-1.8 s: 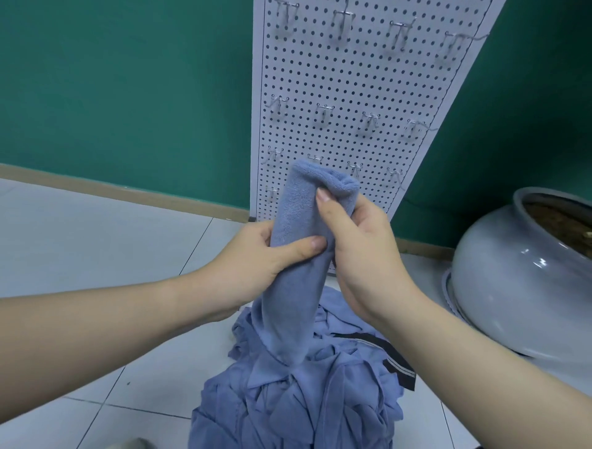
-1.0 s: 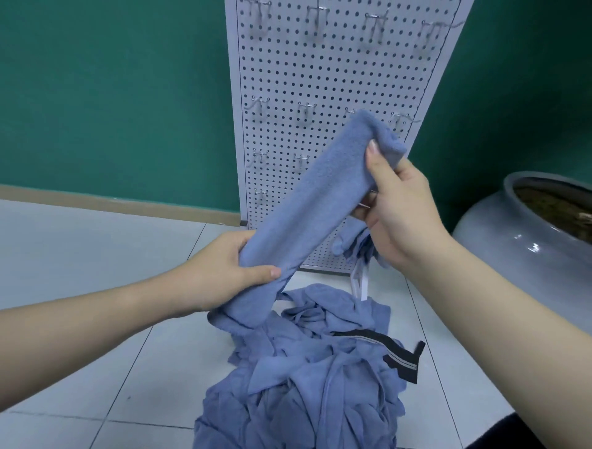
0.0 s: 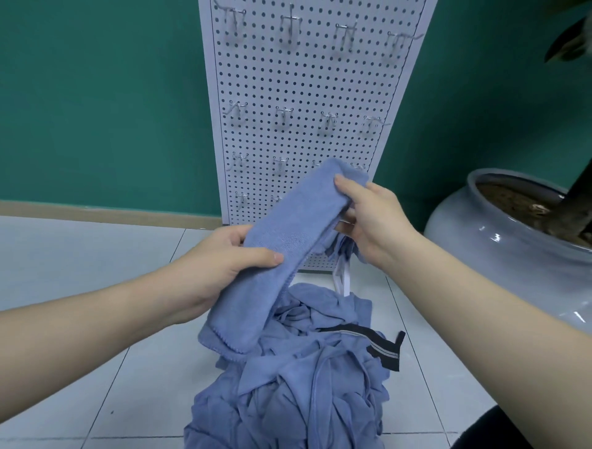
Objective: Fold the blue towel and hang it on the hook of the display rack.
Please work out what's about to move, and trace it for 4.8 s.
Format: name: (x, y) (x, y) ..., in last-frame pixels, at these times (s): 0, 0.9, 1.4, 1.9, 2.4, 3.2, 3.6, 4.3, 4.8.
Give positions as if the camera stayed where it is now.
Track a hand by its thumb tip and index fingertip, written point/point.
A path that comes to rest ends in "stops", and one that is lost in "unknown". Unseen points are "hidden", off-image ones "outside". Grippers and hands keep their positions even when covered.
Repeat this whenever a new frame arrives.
blue towel: (291, 236) (254, 271) (318, 271) (340, 249) (333, 202) (325, 214) (321, 219) (316, 225) (316, 225)
left hand: (279, 262)/(285, 251) (258, 251)/(240, 227) (316, 272)/(308, 270) (305, 250)/(304, 260) (296, 208)/(302, 214) (293, 231)/(298, 233) (301, 239)/(303, 247) (299, 316)/(291, 320) (311, 370)/(305, 366)
right hand: (336, 178)/(335, 185) (295, 250)/(275, 249) (315, 236)/(341, 257) (337, 244)/(350, 252) (342, 215)/(340, 218) (330, 219)/(322, 215) (326, 225)/(322, 214) (298, 277)/(302, 282) (318, 307)/(308, 310)

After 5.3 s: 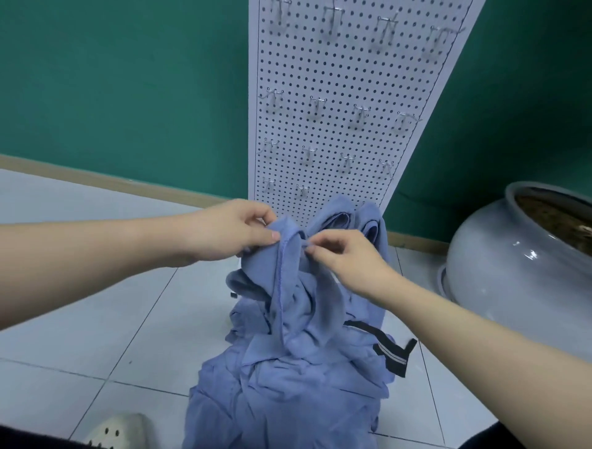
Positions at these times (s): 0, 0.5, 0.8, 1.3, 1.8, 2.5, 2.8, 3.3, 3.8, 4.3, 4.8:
blue towel: (291, 278) (248, 226) (255, 226) (288, 248) (291, 251) (247, 235) (260, 223) (268, 235) (279, 237) (272, 245) (289, 223)
left hand: (277, 237)/(271, 243) (269, 168)/(264, 176) (258, 157)/(250, 168) (262, 244)/(258, 230) (251, 270)/(253, 263) (265, 185)/(264, 197) (247, 198)/(269, 186) (275, 191)/(286, 199) (286, 206)/(286, 202) (287, 207)/(283, 223) (240, 151)/(256, 165)
right hand: (308, 249)/(304, 254) (258, 245)/(267, 233) (288, 200)/(284, 216) (303, 200)/(306, 211) (331, 221)/(334, 228) (284, 222)/(284, 257) (288, 216)/(296, 241) (293, 206)/(295, 228) (298, 195)/(282, 201) (290, 195)/(272, 201) (336, 176)/(322, 180)

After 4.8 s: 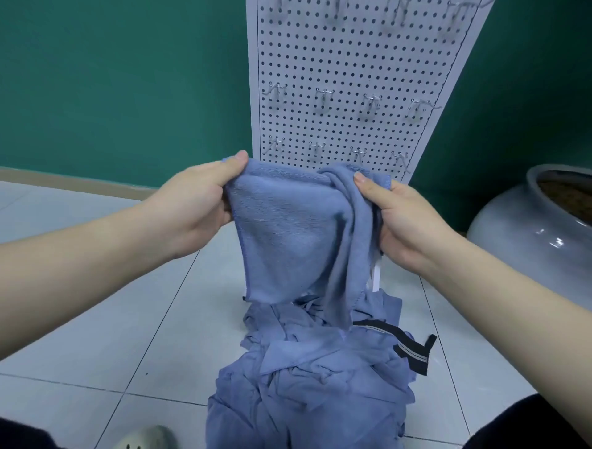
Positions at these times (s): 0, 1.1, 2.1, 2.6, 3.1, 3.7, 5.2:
blue towel: (305, 231) (312, 227) (309, 223) (295, 237) (289, 271) (285, 276) (300, 234)
left hand: (248, 156)/(266, 170) (225, 190)/(246, 178) (216, 181)/(214, 176) (209, 199)/(194, 191) (264, 210)/(249, 214) (298, 209)/(297, 215) (278, 170)/(260, 185)
right hand: (354, 177)/(339, 182) (401, 181)/(385, 180) (404, 175)/(403, 175) (381, 208)/(373, 210) (338, 218)/(333, 218) (306, 211)/(289, 221) (324, 189)/(312, 192)

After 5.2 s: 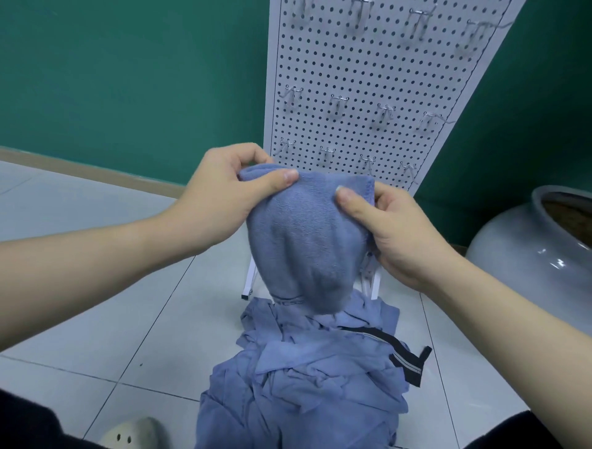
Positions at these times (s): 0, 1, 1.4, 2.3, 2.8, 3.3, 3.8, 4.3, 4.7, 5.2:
blue towel: (310, 236) (306, 259) (286, 234) (308, 251) (373, 171) (364, 215) (319, 253) (292, 223) (289, 229) (300, 222)
left hand: (293, 172)/(274, 185) (307, 230)/(312, 197) (293, 196)/(288, 187) (338, 211)/(316, 196) (317, 258)/(311, 259) (321, 284)/(316, 265) (328, 254)/(333, 242) (300, 207)/(317, 204) (273, 220)/(322, 205) (293, 213)/(328, 194)
right hand: (338, 194)/(324, 196) (339, 196)/(322, 213) (317, 199)/(298, 217) (330, 187)/(321, 191) (431, 112)/(410, 101) (426, 148)/(402, 145) (382, 182)/(372, 191) (352, 219)/(351, 186) (327, 227)/(328, 169) (337, 218)/(325, 175)

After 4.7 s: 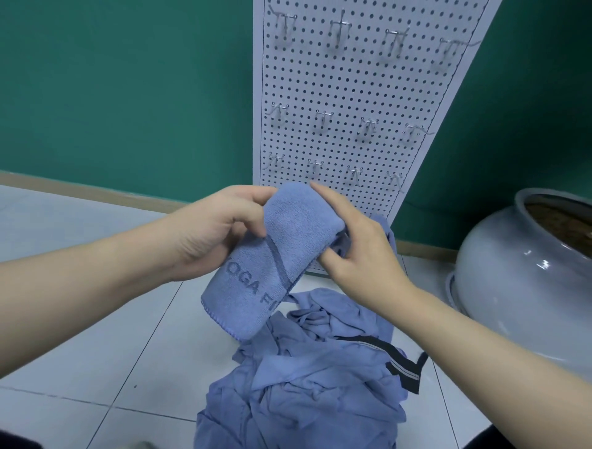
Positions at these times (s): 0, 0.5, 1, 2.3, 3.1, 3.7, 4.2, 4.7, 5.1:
blue towel: (278, 245) (302, 236) (334, 234) (550, 162) (450, 177) (437, 187) (423, 196) (400, 201) (400, 201)
blue towel: hidden hidden hidden hidden hidden hidden (325, 350) (321, 364) (309, 340)
left hand: (260, 238)/(309, 220) (280, 229)/(313, 209) (299, 217)/(297, 203) (400, 180)/(412, 174) (387, 184)/(397, 182) (390, 204)/(397, 203) (366, 232)/(370, 204) (310, 375)/(303, 340) (301, 311)/(294, 314)
right hand: (315, 240)/(313, 185) (324, 232)/(310, 192) (331, 223)/(326, 234) (429, 201)/(425, 192) (415, 192)/(408, 185) (398, 210)/(396, 208) (409, 220)/(407, 214) (343, 362)/(335, 342) (328, 349)/(332, 349)

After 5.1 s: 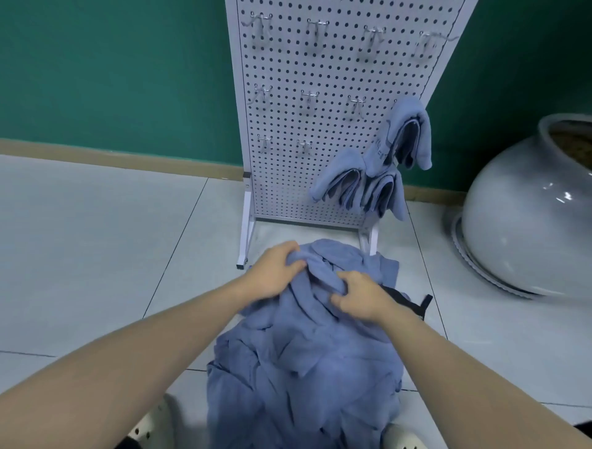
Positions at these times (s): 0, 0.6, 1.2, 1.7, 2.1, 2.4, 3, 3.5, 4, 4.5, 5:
blue towel: (312, 292) (333, 153) (307, 215) (304, 207) (275, 224) (286, 221) (294, 208) (307, 202) (319, 191) (313, 206) (315, 200)
left hand: (302, 263)/(295, 266) (306, 191)/(270, 170) (288, 248)/(295, 239) (280, 186)/(300, 181) (274, 158)/(297, 162) (278, 162)/(304, 163) (256, 166)/(261, 160) (207, 128)/(207, 154) (222, 153)/(235, 131) (198, 146)/(212, 172) (203, 133)/(198, 150)
right hand: (333, 299)/(337, 298) (414, 149)/(420, 159) (406, 164)/(396, 171) (370, 203)/(373, 207) (316, 224)/(305, 220) (310, 205)/(302, 227) (364, 141)/(335, 153) (413, 110)/(382, 125) (450, 98)/(414, 104) (426, 110)/(394, 111) (434, 110)/(397, 116)

